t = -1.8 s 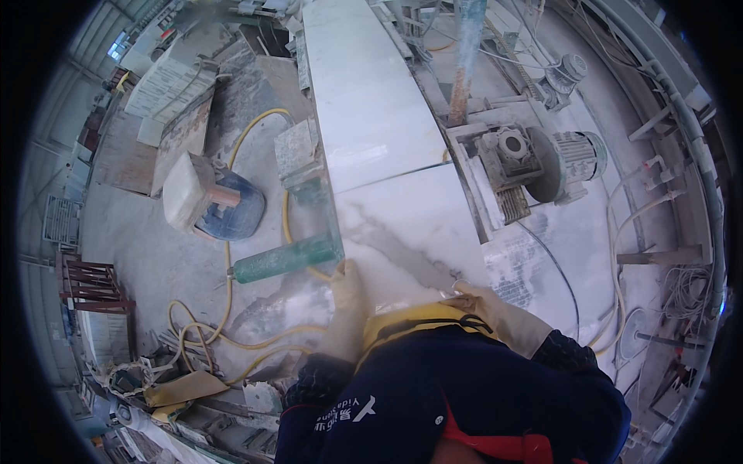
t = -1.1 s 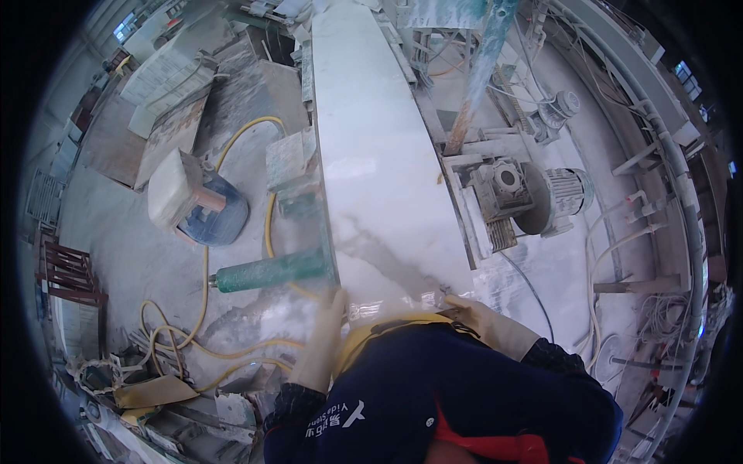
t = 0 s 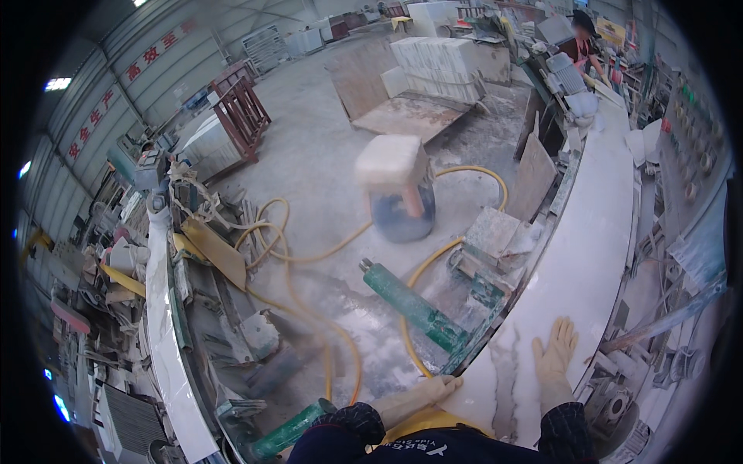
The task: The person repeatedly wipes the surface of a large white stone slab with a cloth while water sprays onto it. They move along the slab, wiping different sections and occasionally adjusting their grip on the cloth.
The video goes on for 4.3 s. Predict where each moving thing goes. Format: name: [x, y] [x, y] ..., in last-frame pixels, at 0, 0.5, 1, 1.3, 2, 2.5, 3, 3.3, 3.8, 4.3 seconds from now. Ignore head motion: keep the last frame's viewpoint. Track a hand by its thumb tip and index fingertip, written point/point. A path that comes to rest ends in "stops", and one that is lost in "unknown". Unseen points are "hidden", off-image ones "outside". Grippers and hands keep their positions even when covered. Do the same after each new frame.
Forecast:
white marble tile with a bold grey vein: [517, 377] [514, 390] [513, 389] [516, 384] [533, 384] [540, 382] [538, 371] [539, 368] [533, 366] [518, 388]
left hand: [464, 380]/[457, 388] [435, 376]/[442, 385] [338, 443]/[338, 440] [329, 435]/[329, 433] [345, 409]/[346, 407] [349, 409]/[348, 403] [347, 418]/[344, 409] [347, 421]/[344, 411] [348, 429]/[342, 416] [313, 446]/[321, 447]
right hand: [536, 343]/[560, 320] [539, 335]/[563, 311] [541, 328]/[563, 306] [543, 326]/[563, 304] [540, 319]/[560, 302] [543, 315]/[558, 299] [550, 312]/[560, 297] [552, 310]/[561, 296] [554, 307]/[563, 293] [517, 314]/[525, 298]

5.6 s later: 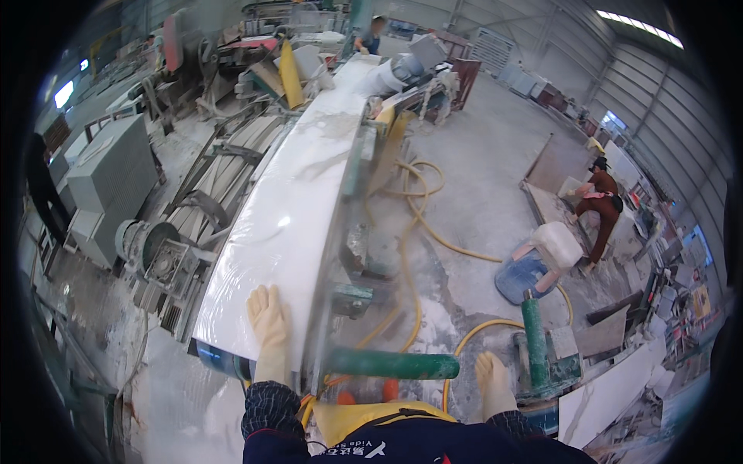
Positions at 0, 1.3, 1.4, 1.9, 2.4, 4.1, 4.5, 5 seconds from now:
white marble tile with faint tan veins: [258, 311] [269, 325] [263, 327] [261, 331] [258, 335] [308, 330] [463, 350] [532, 413]
left hand: [285, 307]/[272, 287] [209, 326]/[198, 317] [206, 318]/[200, 316] [218, 288]/[213, 281] [200, 340]/[192, 326] [251, 364]/[255, 360] [403, 344]/[397, 352] [507, 382]/[502, 386]
right hand: [488, 357]/[481, 354] [438, 339]/[431, 337] [438, 341]/[432, 339] [416, 342]/[411, 339] [437, 344]/[431, 341] [365, 369]/[356, 362] [449, 405]/[442, 398] [464, 456]/[467, 446]

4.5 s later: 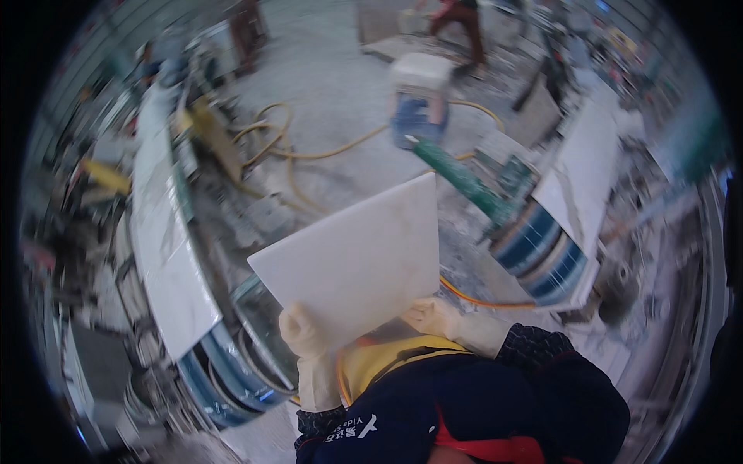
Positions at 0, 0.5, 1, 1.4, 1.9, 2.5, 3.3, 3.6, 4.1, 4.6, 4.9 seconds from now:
white marble tile with faint tan veins: [353, 262] [519, 250] [561, 252] [572, 237] [581, 223] [578, 222] [591, 231] [589, 240] [577, 244] [571, 238] [561, 240]
left hand: [294, 305]/[306, 310] [437, 249]/[436, 256] [492, 230]/[483, 240] [503, 224]/[494, 240] [516, 219]/[505, 235] [517, 218]/[503, 227] [398, 250]/[402, 267] [366, 266]/[376, 279] [299, 308]/[314, 313] [309, 302]/[322, 309] [259, 323]/[271, 321]
right hand: [411, 303]/[400, 302] [477, 330]/[473, 319] [510, 331]/[504, 336] [526, 323]/[513, 322] [530, 320]/[523, 324] [534, 314]/[525, 312] [543, 306]/[532, 302] [538, 306]/[529, 300] [518, 307]/[515, 299] [538, 291]/[529, 288] [551, 291]/[542, 283]

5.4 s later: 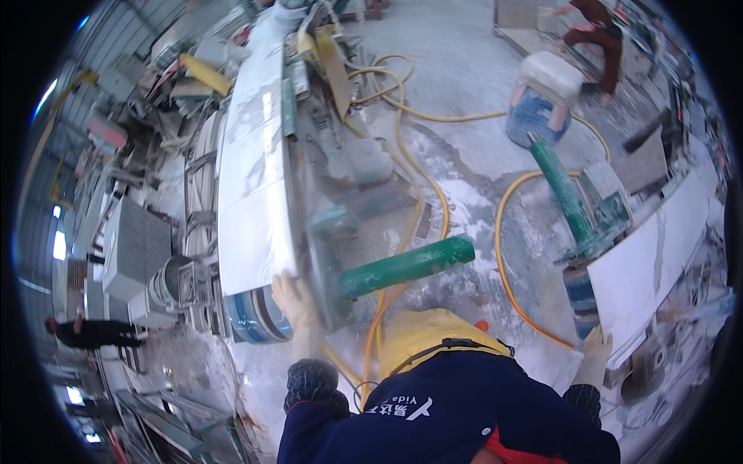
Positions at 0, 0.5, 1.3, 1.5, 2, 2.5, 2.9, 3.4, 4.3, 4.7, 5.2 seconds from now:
white marble tile with faint tan veins: [625, 297] [621, 300] [621, 280] stops
plain white marble tile: [255, 240] [255, 240] [255, 240] [255, 240] [255, 240] [255, 240] [250, 264] [249, 270] [252, 272] [254, 276] [249, 277]
left hand: [299, 283]/[284, 272] [299, 268]/[287, 256] [296, 234]/[286, 223] [298, 262]/[290, 252] [286, 300]/[277, 291] [246, 306]/[232, 304] [243, 284]/[231, 277] [242, 285]/[230, 278] [242, 283]/[233, 280] [239, 283]/[228, 278] [243, 289]/[231, 285]
right hand: [610, 334]/[601, 324] [608, 330]/[598, 324] [569, 322]/[560, 319] [543, 276]/[533, 276] [502, 245]/[495, 249] [522, 265]/[514, 268] [520, 260]/[513, 263] [511, 258]/[507, 261] [503, 258]/[497, 261] [378, 262]/[376, 260] [308, 289]/[318, 279]

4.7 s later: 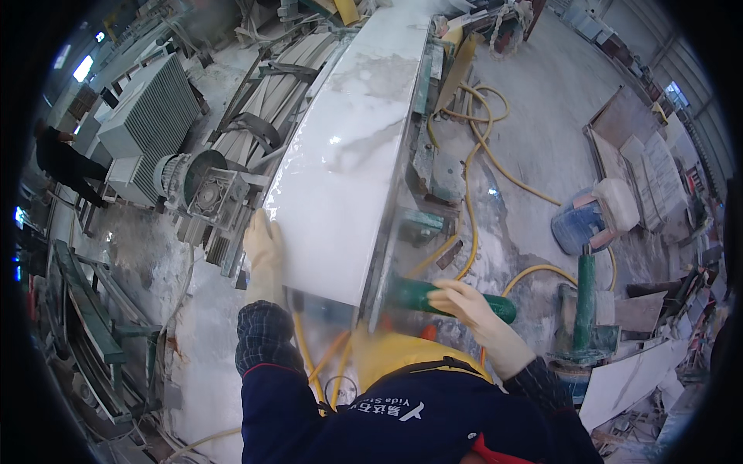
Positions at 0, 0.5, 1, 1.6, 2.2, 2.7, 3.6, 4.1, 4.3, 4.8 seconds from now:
plain white marble tile: [329, 241] [318, 236] [323, 246] [329, 251] [314, 257] [312, 260] [343, 286] [534, 337] [568, 374] [567, 416]
left hand: [272, 224]/[261, 210] [272, 232]/[259, 219] [279, 240]/[267, 221] [293, 199]/[282, 180] [263, 275]/[256, 259] [274, 310]/[271, 303] [327, 234]/[326, 230] [442, 263]/[434, 259] [524, 316]/[515, 310] [571, 362]/[558, 361]
right hand: [448, 290]/[439, 285] [362, 279]/[367, 269] [374, 294]/[370, 285] [385, 291]/[378, 286] [380, 299]/[374, 293] [387, 281]/[382, 273] [319, 293]/[326, 283] [499, 365]/[492, 347] [530, 406]/[518, 395] [525, 441]/[522, 433]

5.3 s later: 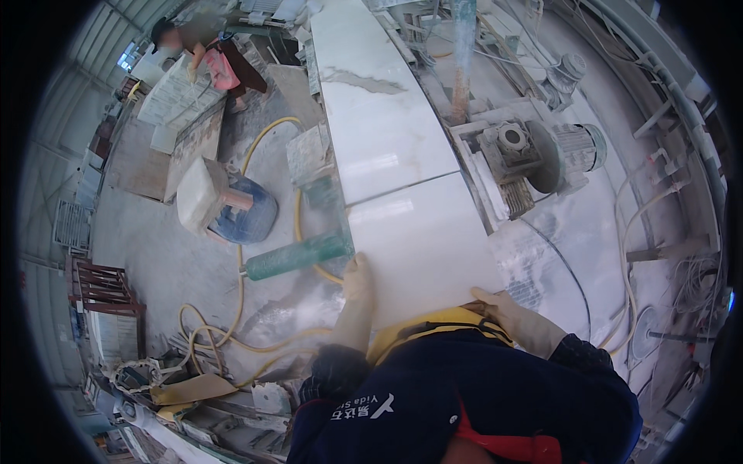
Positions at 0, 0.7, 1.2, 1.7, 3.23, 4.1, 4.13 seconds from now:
plain white marble tile: [423, 252] [422, 247] [416, 239] [410, 231] [414, 221] stops
left hand: [359, 254]/[363, 261] [361, 246]/[370, 251] [358, 244]/[358, 251] [372, 221]/[358, 198] [337, 294]/[321, 284] [356, 371]/[361, 366] [356, 372]/[361, 367]
right hand: [473, 291]/[463, 290] [471, 285]/[464, 281] [476, 283]/[467, 282] [446, 223]/[449, 195] [408, 182]/[408, 151] [405, 171]/[404, 142] [405, 171]/[404, 142]

